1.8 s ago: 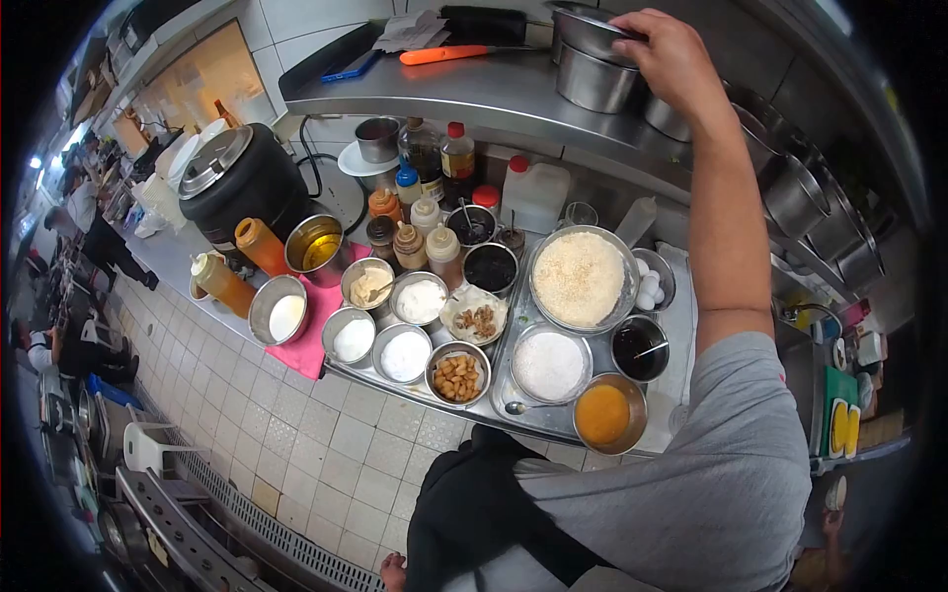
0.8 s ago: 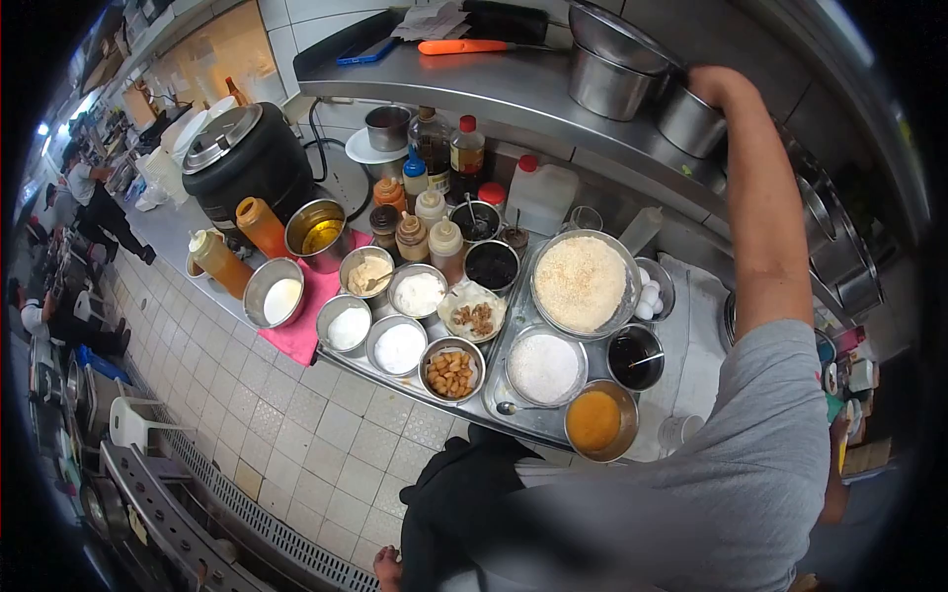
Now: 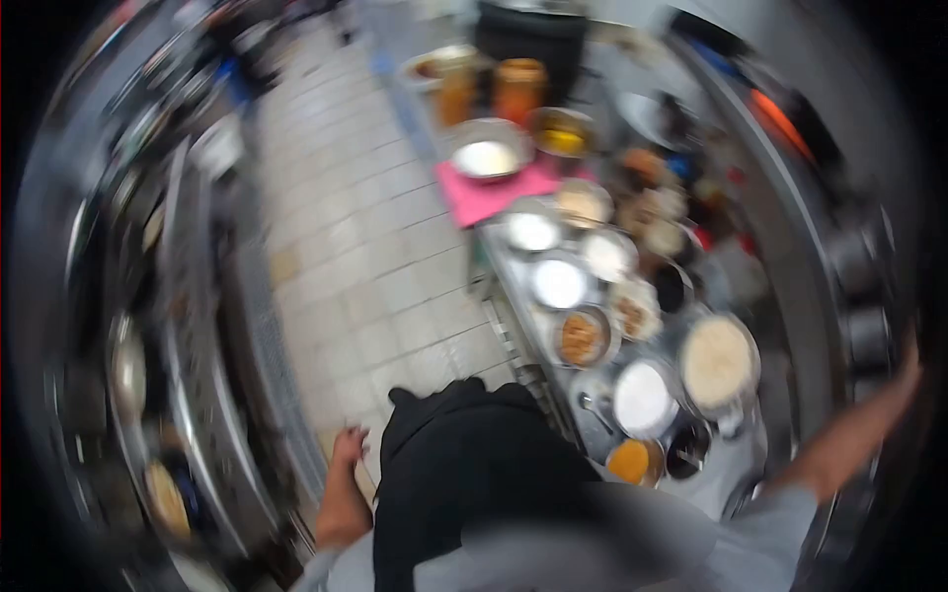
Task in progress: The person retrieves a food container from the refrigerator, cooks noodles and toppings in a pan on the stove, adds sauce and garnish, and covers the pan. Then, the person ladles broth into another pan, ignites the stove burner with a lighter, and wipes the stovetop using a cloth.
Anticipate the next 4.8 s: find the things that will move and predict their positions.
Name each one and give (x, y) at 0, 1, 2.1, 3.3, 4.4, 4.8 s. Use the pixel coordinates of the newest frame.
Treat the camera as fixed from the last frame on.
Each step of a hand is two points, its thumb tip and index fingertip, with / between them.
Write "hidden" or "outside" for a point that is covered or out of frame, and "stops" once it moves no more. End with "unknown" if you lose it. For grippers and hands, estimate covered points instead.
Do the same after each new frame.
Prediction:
left hand: (365, 430)/(361, 425) (363, 572)/(369, 572) (374, 577)/(376, 574) (209, 548)/(213, 545) (217, 561)/(221, 555) (219, 562)/(223, 556)
right hand: (910, 313)/(912, 316) (96, 258)/(98, 234) (109, 508)/(109, 504) (211, 458)/(216, 452) (251, 398)/(254, 396) (242, 366)/(245, 363)

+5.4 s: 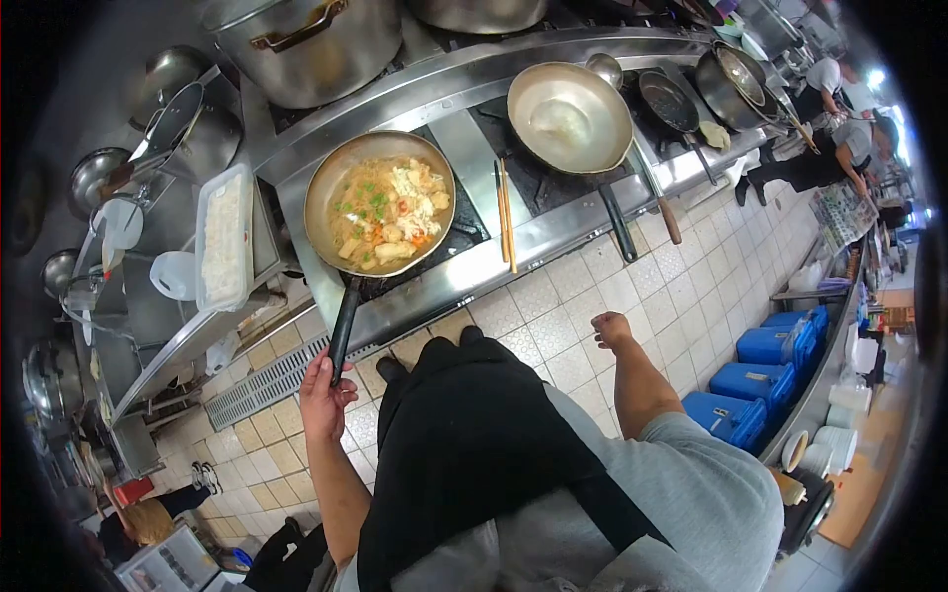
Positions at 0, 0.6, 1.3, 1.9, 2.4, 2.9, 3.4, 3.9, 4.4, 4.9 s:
frying pan of noodles and toppings: (379, 204) (365, 205) (356, 198) (356, 198) (354, 209) (366, 208) (546, 66) (599, 26) (612, 16) (616, 13)
glass lid with black knob: hidden outside outside (330, 75) (371, 203) (383, 200) (531, 65) (599, 25) (615, 18) (627, 15)
left hand: (326, 361)/(332, 349) (305, 368)/(316, 358) (291, 393)/(294, 384) (305, 346)/(311, 336) (347, 330)/(364, 321) (381, 345)/(377, 339) (533, 228)/(514, 216) (577, 166)/(563, 154) (589, 147)/(578, 136) (593, 140)/(584, 127)
right hand: (592, 322)/(593, 324) (517, 248)/(519, 253) outside (357, 52)/(354, 27) (363, 207)/(359, 189) (373, 201)/(367, 186) (549, 64)/(551, 56) (616, 33)/(623, 25) (627, 30)/(638, 26) (637, 30)/(649, 27)

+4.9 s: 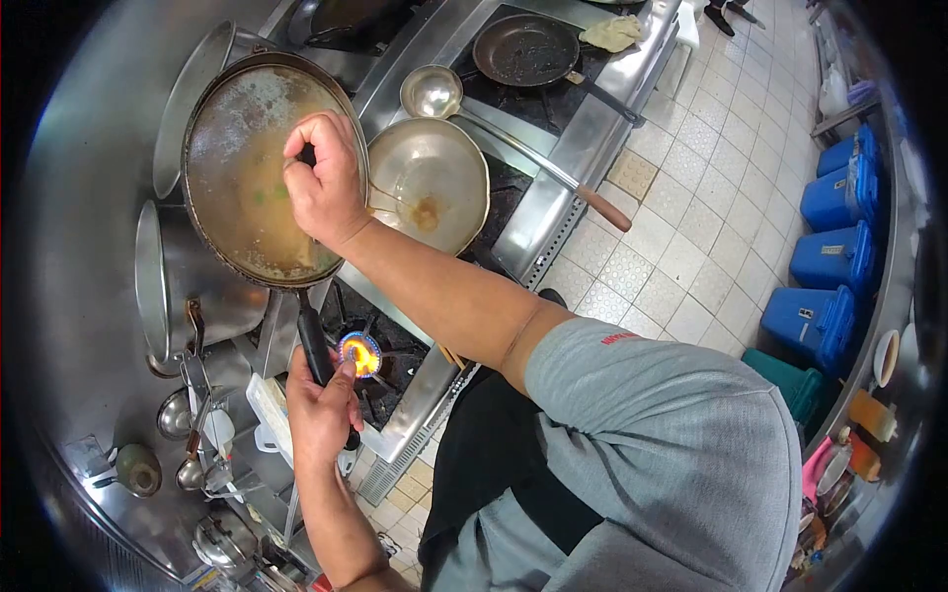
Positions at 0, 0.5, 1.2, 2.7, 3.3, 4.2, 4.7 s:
glass lid with black knob: (277, 167) (274, 165) (268, 169) (272, 178) (271, 195) (269, 186) (271, 183)

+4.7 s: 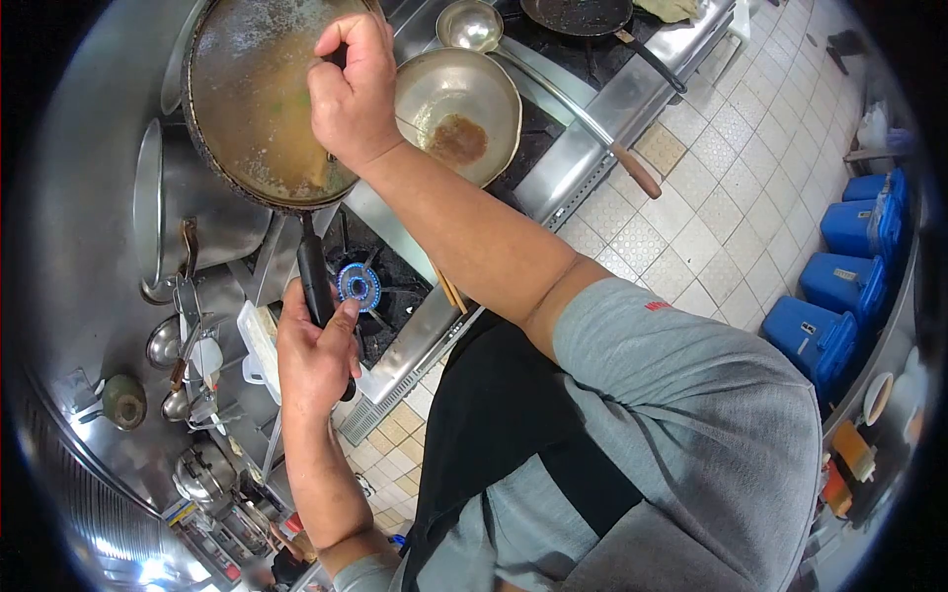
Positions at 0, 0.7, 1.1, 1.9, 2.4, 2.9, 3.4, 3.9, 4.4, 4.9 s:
frying pan of noodles and toppings: (281, 93) (313, 156) (318, 267) (329, 332) (331, 319) (334, 309) stops
glass lid with black knob: (286, 87) (309, 153) (315, 263) (299, 327) (330, 315) (327, 308) stops
silver frying pan with black handle: (455, 120) (455, 120) (455, 120) (455, 120) (455, 120) (455, 120) (438, 126) (325, 230) (252, 398) (232, 370)
left hand: (353, 301)/(336, 298) (383, 314)/(375, 308) (382, 378)/(381, 372) (381, 414)/(382, 410) (382, 405)/(383, 400) (362, 401)/(384, 387) (461, 432)/(468, 430) (494, 454)/(498, 451) (457, 499)/(461, 495) (467, 481)/(472, 479)
right hand: (328, 71)/(330, 54) (298, 144)/(286, 139) (290, 265)/(276, 266) (279, 326)/(267, 326) (321, 324)/(310, 326) (348, 344)/(342, 340) (511, 254)/(511, 250) (411, 379)/(412, 372) (295, 471)/(299, 469) (272, 407)/(269, 396)

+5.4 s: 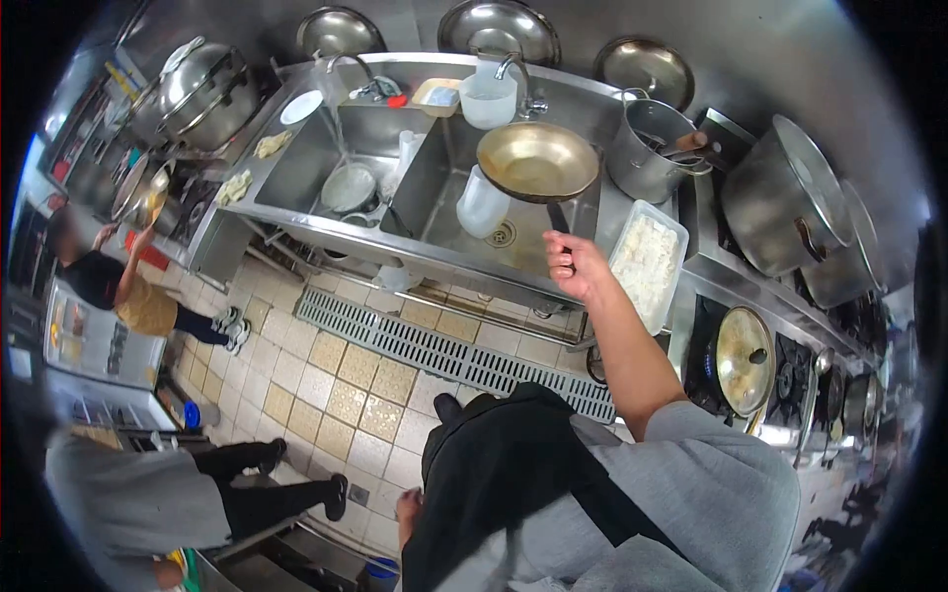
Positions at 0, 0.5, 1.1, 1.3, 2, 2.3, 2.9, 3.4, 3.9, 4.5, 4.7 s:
silver frying pan with black handle: (538, 161) (520, 134) (467, 123) (460, 112) (496, 103) (512, 111) (474, 146) (488, 167) (515, 201) (761, 298) (788, 305)
left hand: (422, 488)/(417, 487) (362, 361)/(362, 360) (446, 220)/(452, 222) (420, 216)/(427, 222) (447, 192)/(451, 199) (458, 198)/(461, 205) (412, 255)/(403, 241) (408, 271)/(406, 258) (453, 319)/(456, 313) (677, 414)/(676, 401) (717, 404)/(715, 395)
right hand: (554, 235)/(553, 237) (523, 216)/(526, 225) (530, 165)/(520, 187) (552, 103)/(544, 121) (542, 116)/(543, 106) (538, 119)/(541, 107) (551, 109)/(551, 120) (584, 267)/(582, 265) (666, 418)/(663, 413) (793, 439)/(795, 433) (791, 453)/(795, 452)

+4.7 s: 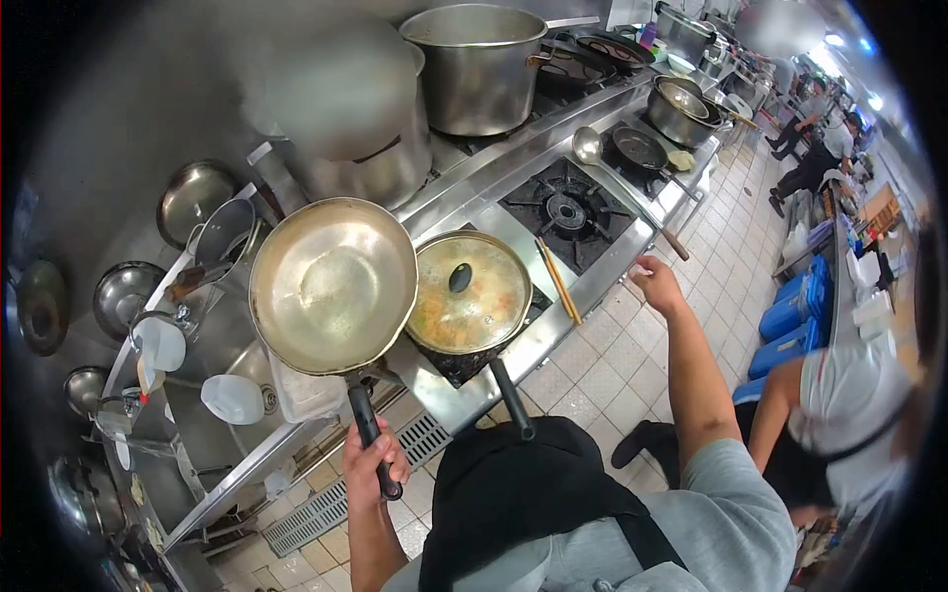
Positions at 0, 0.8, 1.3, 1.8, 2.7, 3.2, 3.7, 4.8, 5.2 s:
silver frying pan with black handle: (333, 286) (414, 287) (379, 263) (372, 287) (417, 233) (461, 191) (472, 178) (519, 173) (495, 195)
long steel ladle with wooden grip: (631, 194) (615, 191) (599, 26) (411, 17) (404, 50) (413, 48) (451, 24) outside (388, 51)
left hand: (383, 438)/(382, 426) (531, 411)/(519, 406) (490, 387)/(477, 381) (506, 397)/(489, 392) (525, 352)/(508, 347) (552, 321)/(536, 315) (556, 302)/(543, 299) (599, 302)/(584, 299) (585, 321)/(569, 319)
right hand: (629, 273)/(637, 262) (637, 231)/(640, 228) (657, 88)/(655, 84) outside (461, 12)/(464, 11) (464, 10)/(458, 8) outside outside (445, 12)/(440, 9)

